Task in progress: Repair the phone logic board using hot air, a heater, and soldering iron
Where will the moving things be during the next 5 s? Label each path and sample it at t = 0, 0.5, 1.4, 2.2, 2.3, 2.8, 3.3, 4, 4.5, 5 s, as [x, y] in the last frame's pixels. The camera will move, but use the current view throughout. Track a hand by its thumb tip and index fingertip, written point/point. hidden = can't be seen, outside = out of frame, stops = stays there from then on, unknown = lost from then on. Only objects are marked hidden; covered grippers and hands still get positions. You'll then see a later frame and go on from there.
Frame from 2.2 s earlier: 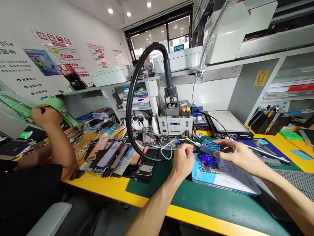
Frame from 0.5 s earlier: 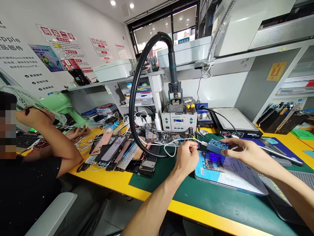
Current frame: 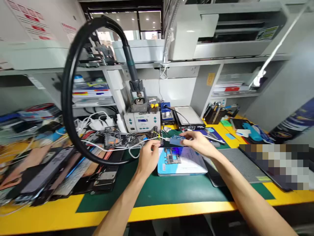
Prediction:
small blue UV curing lamp with white cable: [177, 141] [174, 141] [165, 143] [167, 147] [167, 148] [168, 153] [175, 152] [177, 145] [179, 142] [178, 142]
left hand: [157, 145]/[160, 143] [159, 145]/[161, 143] [154, 145]/[158, 144] [149, 145]/[153, 145] [148, 145]/[152, 145] [148, 146]/[153, 148] [152, 148]/[157, 150] stops
right hand: [181, 142]/[179, 137] [178, 141]/[176, 139] [168, 144]/[170, 141] [170, 151]/[169, 145] [171, 153]/[169, 145] [170, 159]/[168, 149] [181, 156]/[176, 146] [181, 149]/[179, 140] [182, 144]/[181, 138] [182, 144]/[181, 139]

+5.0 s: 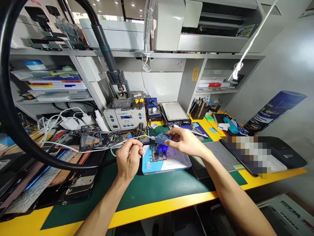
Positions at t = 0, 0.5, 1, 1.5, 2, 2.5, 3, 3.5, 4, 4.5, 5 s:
small blue UV curing lamp with white cable: [163, 139] [160, 140] [153, 142] [152, 144] [152, 147] [153, 144] [158, 138] [162, 138] [165, 135] [164, 130] [161, 131]
left hand: [137, 146]/[142, 148] [138, 146]/[142, 148] [138, 147]/[143, 148] [138, 146]/[142, 147] [135, 146]/[140, 148] [136, 145]/[138, 143] [151, 144]/[150, 146] [154, 144]/[152, 150] [156, 139]/[155, 143] [158, 133]/[149, 139] [158, 132]/[149, 137]
right hand: [166, 141]/[166, 136] [163, 142]/[163, 136] [154, 146]/[156, 137] [154, 149]/[155, 140] [154, 152]/[154, 143] [157, 149]/[156, 139] [165, 144]/[160, 131] [163, 150]/[160, 129] [163, 144]/[162, 126] [163, 137]/[161, 124] [168, 132]/[165, 122]

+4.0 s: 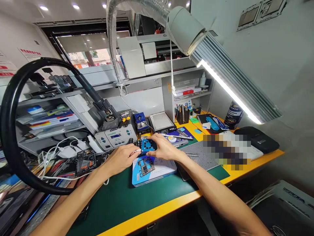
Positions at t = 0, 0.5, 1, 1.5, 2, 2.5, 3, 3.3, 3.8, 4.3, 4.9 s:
small blue UV curing lamp with white cable: [148, 146] [147, 141] [147, 142] [144, 142] [141, 142] [148, 143] [149, 142] [150, 140] [150, 141] [151, 138] [150, 141]
left hand: [139, 151]/[140, 155] [141, 145]/[134, 153] [144, 144]/[137, 150] [141, 145]/[135, 146] [137, 145]/[131, 147] [142, 140]/[141, 144] [144, 144]/[145, 146] [145, 140]/[146, 143] [145, 138]/[146, 140] [146, 136]/[143, 139] [145, 137]/[141, 139]
right hand: [147, 154]/[145, 138] [147, 148]/[145, 136] [153, 142]/[150, 133] [153, 143]/[150, 137] [153, 145]/[150, 138] [150, 149]/[148, 136] [152, 149]/[148, 137] [150, 147]/[149, 134] [149, 141]/[147, 137] [151, 133]/[157, 141] [149, 133]/[157, 142]

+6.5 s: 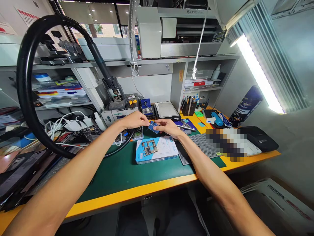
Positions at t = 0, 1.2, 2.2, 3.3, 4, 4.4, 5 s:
left hand: [150, 126]/[148, 127] [149, 129]/[150, 122] stops

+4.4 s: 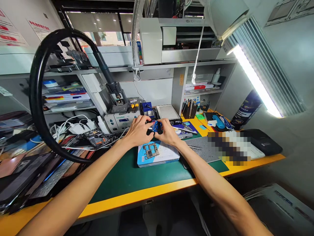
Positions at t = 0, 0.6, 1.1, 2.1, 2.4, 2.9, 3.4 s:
left hand: [151, 132]/[154, 125] [149, 131]/[154, 124] [150, 126]/[150, 130] [153, 128]/[148, 128] [150, 129]/[148, 130] [149, 129]/[148, 131] [145, 131]/[144, 133]
right hand: [157, 133]/[156, 121] [157, 134]/[156, 121] [158, 124]/[158, 125] [157, 123]/[161, 126] [156, 127]/[158, 125] [159, 127]/[160, 123] [162, 125]/[162, 123]

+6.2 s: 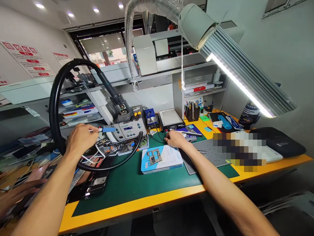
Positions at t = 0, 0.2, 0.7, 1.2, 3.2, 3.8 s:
small blue UV curing lamp with white cable: [108, 129] [111, 120] [112, 121] [112, 119] stops
left hand: [97, 133]/[99, 132] [99, 124]/[99, 123] [106, 126]/[107, 126] [107, 124]/[107, 124] [108, 118]/[107, 120] [109, 118]/[107, 119]

